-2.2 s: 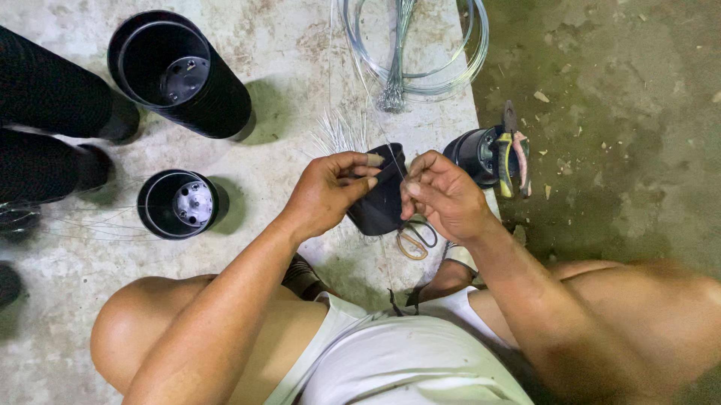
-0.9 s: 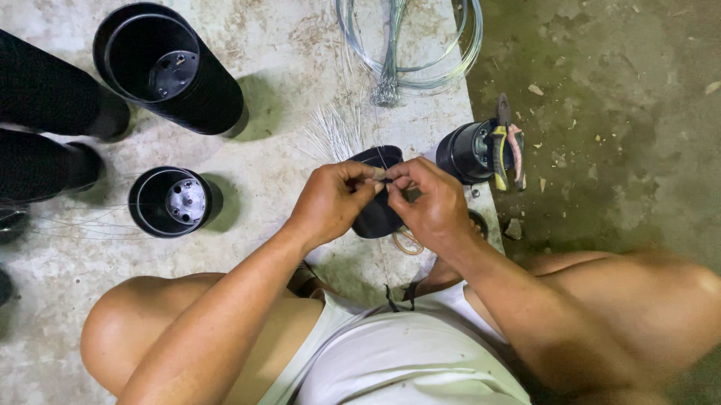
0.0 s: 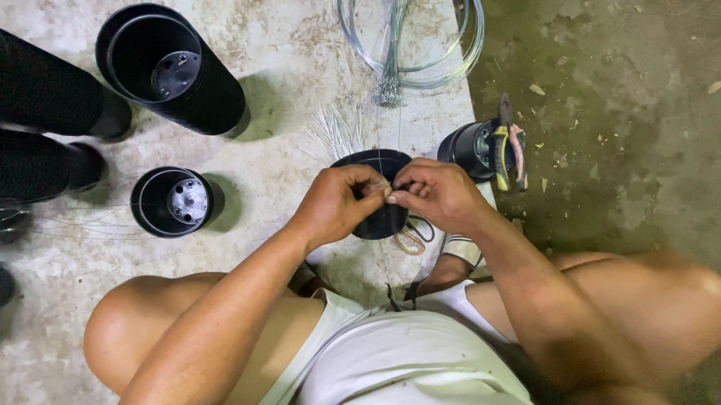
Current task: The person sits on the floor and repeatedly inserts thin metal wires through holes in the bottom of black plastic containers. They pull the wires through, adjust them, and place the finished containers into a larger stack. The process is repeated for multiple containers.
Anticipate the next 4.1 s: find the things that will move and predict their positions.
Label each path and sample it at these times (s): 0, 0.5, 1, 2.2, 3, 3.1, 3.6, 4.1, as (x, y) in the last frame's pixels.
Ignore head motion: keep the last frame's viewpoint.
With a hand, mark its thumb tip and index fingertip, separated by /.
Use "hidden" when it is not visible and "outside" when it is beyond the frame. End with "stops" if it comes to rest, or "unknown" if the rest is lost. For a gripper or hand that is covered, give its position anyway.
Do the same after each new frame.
black plastic pot: (374, 196) (383, 180) (381, 191) (378, 202) (367, 199) (366, 201) (374, 214) (373, 194)
thin wire hanger: (377, 124) (388, 127) (403, 119) (392, 120) (394, 117) (393, 118) (393, 128) (354, 129)
left hand: (384, 195)/(382, 190) (384, 196)/(377, 194) (385, 197)/(384, 194) (387, 178)/(388, 183) (389, 182)/(385, 183) (389, 181)/(385, 181) (386, 186)/(385, 184) (349, 121)/(339, 108)
right hand: (393, 201)/(396, 187) (390, 202)/(403, 190) (394, 207)/(405, 193) (395, 191)/(396, 190) (387, 191)/(398, 187) (387, 196)/(392, 188) (389, 216)/(392, 209) (374, 229)/(381, 227)

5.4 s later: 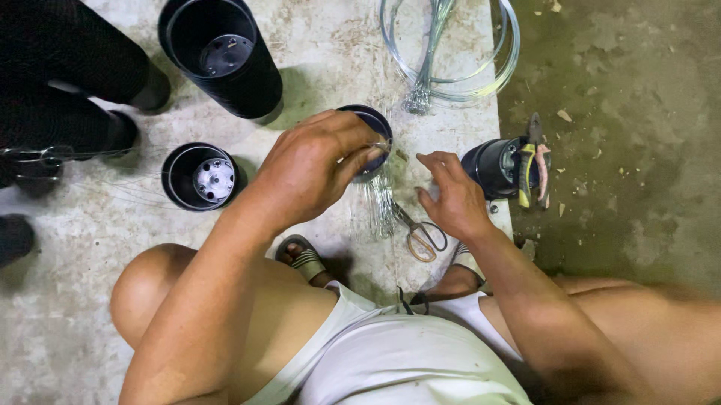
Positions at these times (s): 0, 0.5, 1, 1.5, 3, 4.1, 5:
black plastic pot: (360, 138) (311, 199) (246, 193) (150, 186) (187, 189) (197, 180) (197, 180)
thin wire hanger: (381, 144) (289, 150) (262, 118) (114, 166) (77, 187) hidden hidden
left hand: (377, 157)/(379, 143) (282, 140)/(294, 140) (125, 182)/(58, 121) (98, 178)/(25, 155) (25, 161)/(29, 186) (159, 112)/(142, 93) (396, 180)/(402, 182)
right hand: (419, 192)/(418, 157) (373, 221)/(370, 207) (309, 220)/(299, 213) (227, 209)/(216, 203) (235, 210)/(235, 213) (357, 237)/(356, 227) (401, 209)/(397, 212)

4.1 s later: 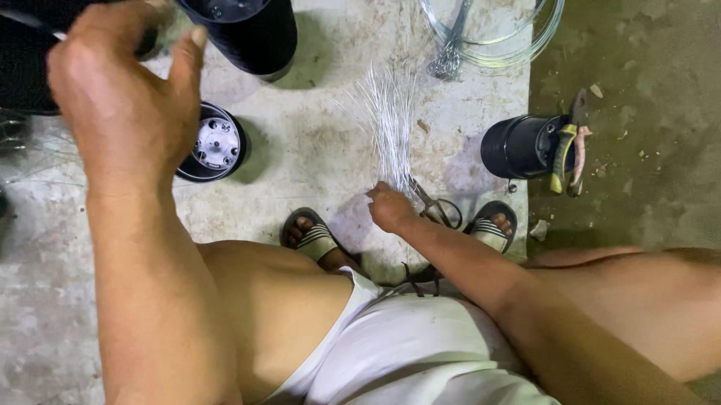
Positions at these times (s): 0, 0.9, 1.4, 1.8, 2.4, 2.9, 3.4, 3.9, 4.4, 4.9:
thin wire hanger: hidden (439, 113) (377, 108) (391, 137) (440, 158) (433, 165) (406, 174) (438, 159) (462, 139) (452, 140)
left hand: (184, 52)/(164, 25) (442, 152)/(445, 154) (364, 69)/(378, 64) (384, 82)/(396, 77) (455, 160)/(455, 157) (461, 163)/(461, 160) (457, 180)/(458, 173) (439, 166)/(444, 152) (437, 166)/(431, 164) (441, 151)/(445, 133)
right hand: (370, 205)/(369, 195) (439, 184)/(434, 187) (413, 217)/(413, 213) (395, 231)/(394, 219) (469, 149)/(457, 144) (462, 155)/(455, 159) (469, 178)/(469, 172) (468, 146)/(475, 147) (592, 106)/(647, 78) (466, 154)/(462, 148)

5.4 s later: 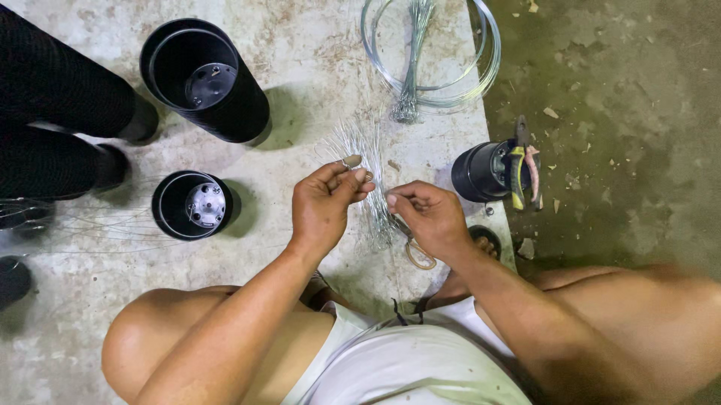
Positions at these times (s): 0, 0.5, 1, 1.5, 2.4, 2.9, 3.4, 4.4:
thin wire hanger: (366, 180) (369, 179) (374, 174) (383, 186) (372, 192) (377, 192) (363, 185) (354, 174)
left hand: (360, 175)/(361, 161) (360, 176)/(362, 155) (367, 181)/(367, 154) (379, 191)/(381, 174) (372, 179)/(375, 170) (370, 186)/(374, 168) (355, 168)/(362, 162) (345, 170)/(348, 157)
right hand: (392, 201)/(389, 196) (396, 198)/(392, 198) (410, 185)/(405, 189) (402, 192)/(396, 197) (382, 226)/(382, 229) (398, 209)/(399, 217) (387, 223)/(389, 228) (398, 212)/(393, 211)

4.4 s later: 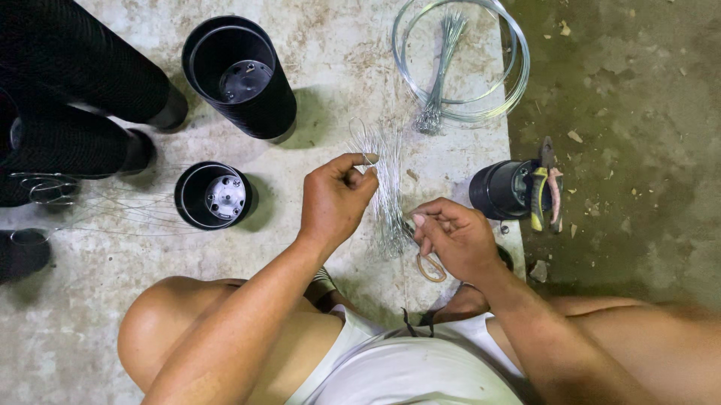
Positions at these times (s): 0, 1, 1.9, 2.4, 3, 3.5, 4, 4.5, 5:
black plastic pot: (231, 63) (231, 63) (231, 63) (231, 63) (217, 83) (318, 101) (418, 228) (415, 226) (406, 233)
thin wire hanger: (380, 180) (390, 185) (358, 166) (418, 154) (489, 139) (517, 110) (471, 137) (453, 136) (400, 125)
left hand: (372, 175)/(375, 162) (376, 177)/(382, 163) (327, 133)/(335, 114) (270, 112)/(268, 91) (245, 113)/(245, 119) (308, 111)/(299, 117) (408, 207)/(415, 208) (406, 218)/(414, 205) (420, 217)/(413, 205)
right hand: (418, 222)/(414, 220) (425, 215)/(418, 216) (422, 272)/(418, 275) (417, 265)/(411, 266) (427, 253)/(420, 253) (444, 219)/(439, 215) (437, 213)/(443, 207) (434, 214)/(440, 211) (425, 225)/(429, 222)

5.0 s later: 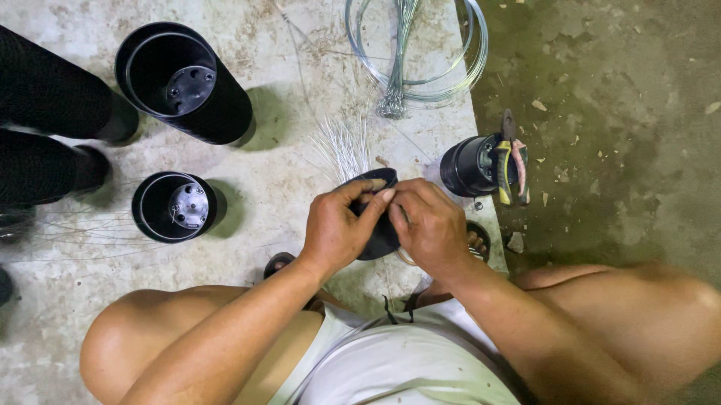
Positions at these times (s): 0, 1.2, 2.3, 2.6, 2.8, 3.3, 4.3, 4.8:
black plastic pot: (373, 215) (372, 211) (367, 214) (365, 217) (361, 224) (367, 242) (344, 212) (344, 212)
thin wire hanger: (355, 107) (345, 137) (373, 122) (366, 130) (362, 129) (378, 129) (364, 118) (364, 112)
left hand: (387, 197)/(380, 187) (384, 214)/(380, 209) (379, 193)/(379, 199) (380, 194)/(379, 196) (385, 197)/(386, 191) (384, 200)/(385, 198) (345, 162)/(342, 165) (345, 160)/(343, 163)
right hand: (392, 205)/(396, 201) (392, 215)/(395, 209) (392, 212)/(391, 211) (385, 212)/(391, 210) (382, 213)/(392, 207) (390, 229)/(384, 223) (418, 209)/(410, 172) (398, 194)/(395, 196)

